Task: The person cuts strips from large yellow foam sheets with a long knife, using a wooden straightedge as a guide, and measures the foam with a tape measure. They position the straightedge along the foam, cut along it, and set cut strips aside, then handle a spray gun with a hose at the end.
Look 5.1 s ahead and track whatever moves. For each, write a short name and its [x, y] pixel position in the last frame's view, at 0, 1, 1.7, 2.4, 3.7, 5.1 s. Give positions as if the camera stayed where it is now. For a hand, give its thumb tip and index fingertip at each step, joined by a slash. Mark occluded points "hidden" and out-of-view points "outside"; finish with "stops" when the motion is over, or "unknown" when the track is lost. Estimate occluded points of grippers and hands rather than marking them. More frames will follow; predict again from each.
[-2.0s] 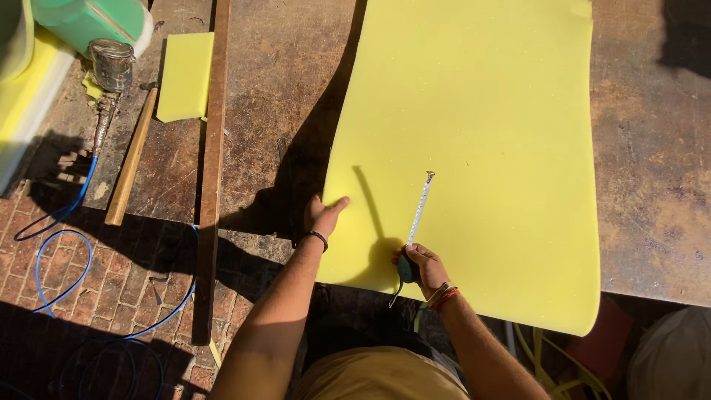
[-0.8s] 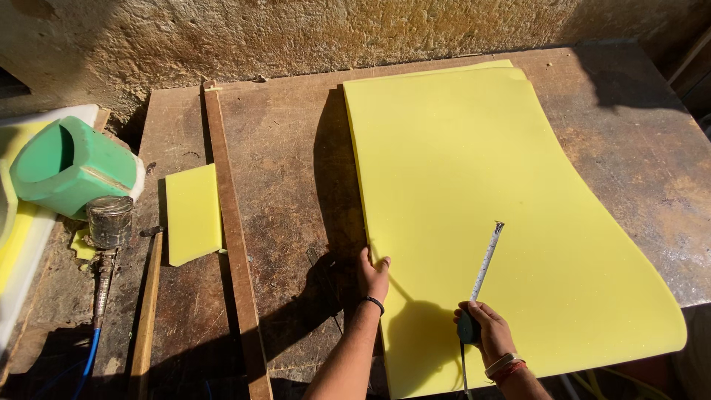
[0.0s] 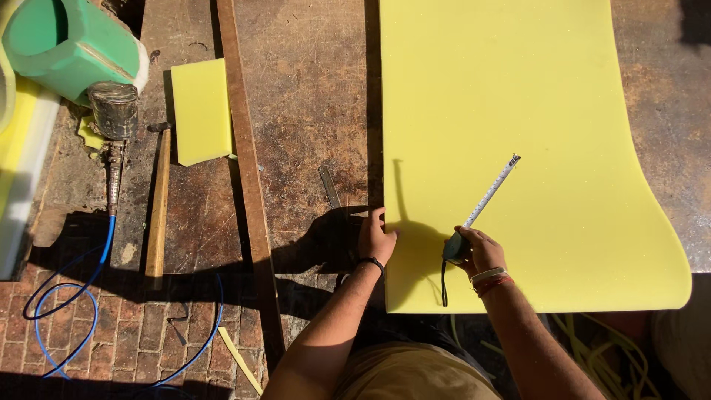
blue tape measure: [455, 248] [292, 272] [378, 203] [370, 186] [371, 189] [366, 76]
long steel knife blade: [332, 194] [329, 210] [466, 156] [462, 159] [447, 247] [450, 143]
left hand: [396, 228]/[381, 207] [321, 249]/[325, 247] [390, 202]/[390, 202] [373, 191]/[377, 192] [374, 196]/[377, 197] [373, 96]/[376, 96]
right hand: [465, 230]/[457, 230] [346, 248]/[354, 238] [448, 196]/[451, 195] [448, 186]/[457, 192] [450, 268]/[451, 253] [447, 160]/[453, 147]

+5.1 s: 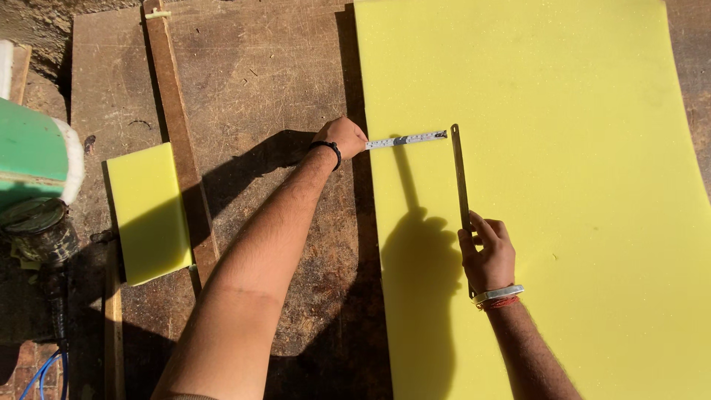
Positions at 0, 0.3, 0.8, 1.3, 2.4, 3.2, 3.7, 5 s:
blue tape measure: [349, 142] [348, 142] [350, 143] [332, 168] [310, 203] stops
long steel knife blade: [463, 200] [461, 191] [457, 186] [480, 230] [488, 321] [473, 316] [449, 332] [443, 340]
long wooden straightedge: [192, 200] [192, 200] [192, 200] [192, 200] [253, 253] [436, 253] [450, 254] [452, 285]
left hand: [363, 148]/[366, 146] [363, 149]/[366, 148] [363, 152]/[365, 150] [348, 161]/[350, 165] [277, 274]/[240, 247] [438, 243]/[406, 213] [449, 248]/[429, 212] [426, 247]/[423, 222]
right hand: [462, 231]/[468, 213] [463, 225]/[468, 207] [462, 222]/[463, 206] [475, 260]/[482, 241] [483, 348]/[483, 331] [457, 363]/[476, 337] [439, 395]/[470, 348] outside/[465, 361]

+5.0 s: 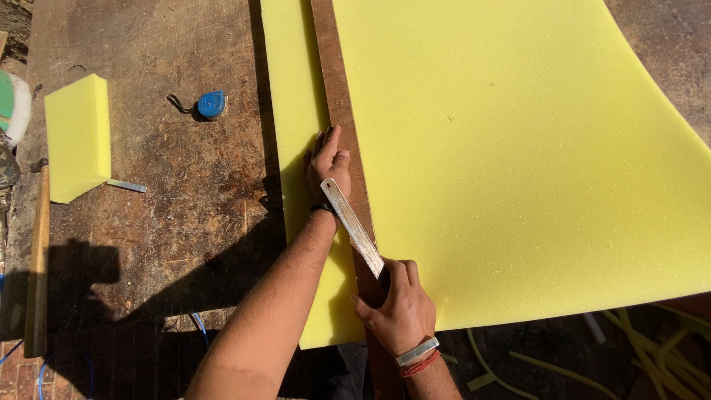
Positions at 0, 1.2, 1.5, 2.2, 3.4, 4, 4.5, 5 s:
long steel knife blade: [360, 239] [379, 199] [383, 169] outside [364, 134] [376, 223] [397, 354] [408, 392]
long wooden straightedge: [351, 167] [340, 98] [341, 94] [343, 59] [352, 110] [365, 217] [364, 250] [364, 270]
left hand: [343, 153]/[338, 128] [360, 100]/[330, 55] [361, 98]/[335, 59] [351, 94]/[339, 49] [349, 100]/[340, 40] [358, 235]/[357, 167] [356, 238]/[381, 159] [351, 244]/[386, 160]
right hand: [356, 306]/[386, 261] [367, 247]/[378, 226] [378, 206]/[386, 189] [369, 24]/[377, 5] [372, 170]/[368, 134] [386, 263]/[380, 232] outside/[410, 382] outside

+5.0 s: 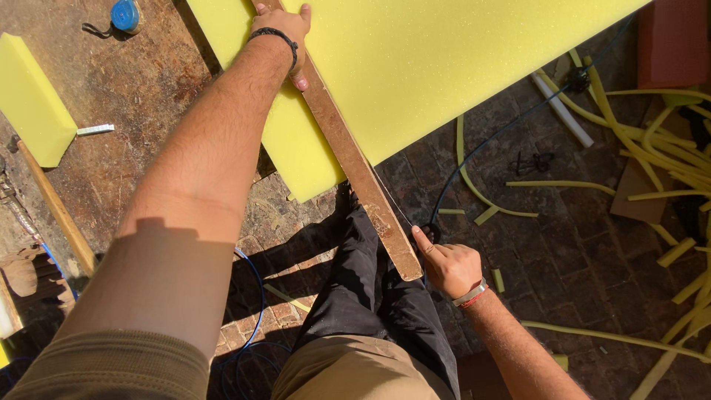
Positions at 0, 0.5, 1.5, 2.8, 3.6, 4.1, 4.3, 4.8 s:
blue tape measure: [126, 16] [126, 16] [126, 16] [126, 16] [138, 10] [386, 42] [386, 53] [377, 37]
long steel knife blade: [397, 207] [396, 206] [345, 142] outside outside outside outside outside
long wooden straightedge: [330, 122] [327, 122] outside outside outside outside outside outside
long yellow foam strip: hidden hidden [229, 32] [87, 106] [92, 95] stops
left hand: [306, 97]/outside [309, 97]/outside [299, 131]/[265, 96] [124, 178]/[108, 181] [175, 35]/outside [400, 63]/[401, 27] [401, 72]/[402, 36] [376, 44]/[372, 18]
right hand: [424, 248]/[413, 221] [428, 254]/[414, 226] [387, 208]/[384, 215] [423, 22]/[417, 14] [441, 18]/[462, 18] [442, 12]/outside [469, 7]/outside [397, 32]/[398, 28]

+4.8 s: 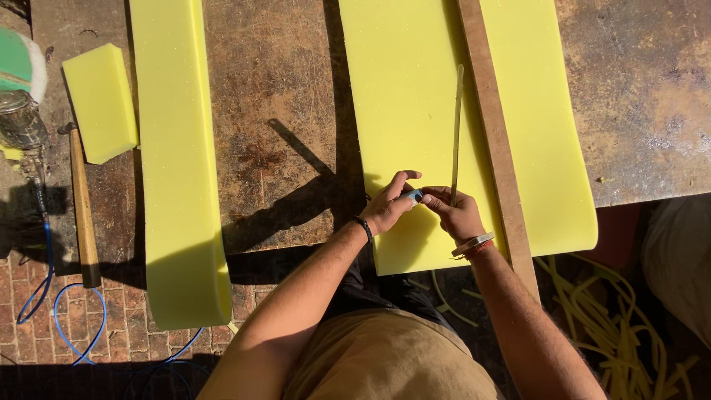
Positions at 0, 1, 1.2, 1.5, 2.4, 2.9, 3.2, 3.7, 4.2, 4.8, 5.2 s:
blue tape measure: [413, 197] [344, 170] [344, 171] [344, 173] [344, 171] [318, 82] [320, 12] [326, 10] [326, 8] [301, 25] [284, 45]
long steel knife blade: [457, 144] [429, 113] [438, 129] [452, 206] [440, 211] [458, 126] [433, 60] [433, 53] [425, 37] [497, 124] [490, 151]
long wooden straightedge: [497, 139] [497, 139] [497, 139] [497, 139] [497, 139] [497, 139] [497, 139] [497, 139] [497, 139] outside [475, 17]
left hand: [410, 199]/[412, 174] [359, 168]/[361, 168] [358, 169]/[362, 168] [356, 171]/[360, 171] [353, 172]/[356, 171] [332, 85]/[334, 84] [333, 20]/[337, 21] [340, 21]/[343, 22] [340, 21]/[343, 23] [318, 27]/[319, 28] [389, 134]/[386, 95]
right hand: [428, 197]/[429, 191] [419, 155]/[433, 157] [435, 170]/[442, 175] [452, 248]/[458, 229] [448, 257]/[448, 239] [453, 177]/[461, 160] [430, 106]/[438, 91] [433, 90]/[440, 75] [431, 81]/[435, 66] [491, 160]/[502, 154] [489, 186]/[513, 176]

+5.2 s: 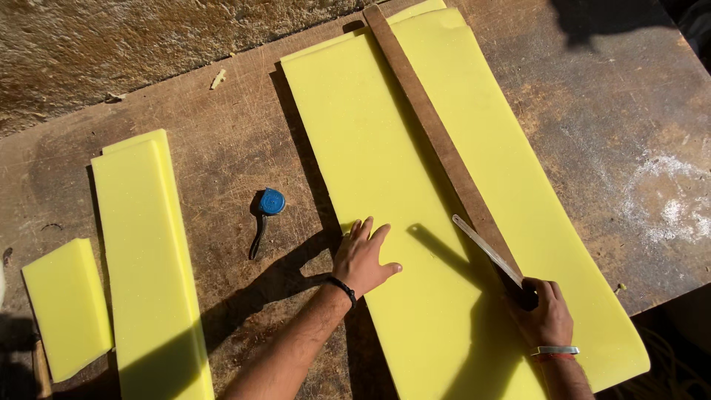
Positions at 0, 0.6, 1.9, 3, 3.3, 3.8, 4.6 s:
long steel knife blade: [492, 257] [390, 281] [402, 385] [398, 388] [401, 389] [452, 279] [414, 236]
long wooden straightedge: [464, 189] [371, 192] [372, 258] [374, 258] [377, 262] [367, 203] [353, 185]
left hand: [388, 263]/[375, 222] [392, 260]/[377, 225] [390, 215]/[366, 177] [392, 212]/[366, 178] [393, 212]/[368, 178] [403, 217]/[374, 182] [383, 186]/[356, 150]
right hand: [502, 296]/[523, 281] [417, 319]/[438, 293] outside/[449, 358] outside/[452, 358] outside/[453, 363] [443, 322]/[437, 307] [406, 285]/[405, 272]

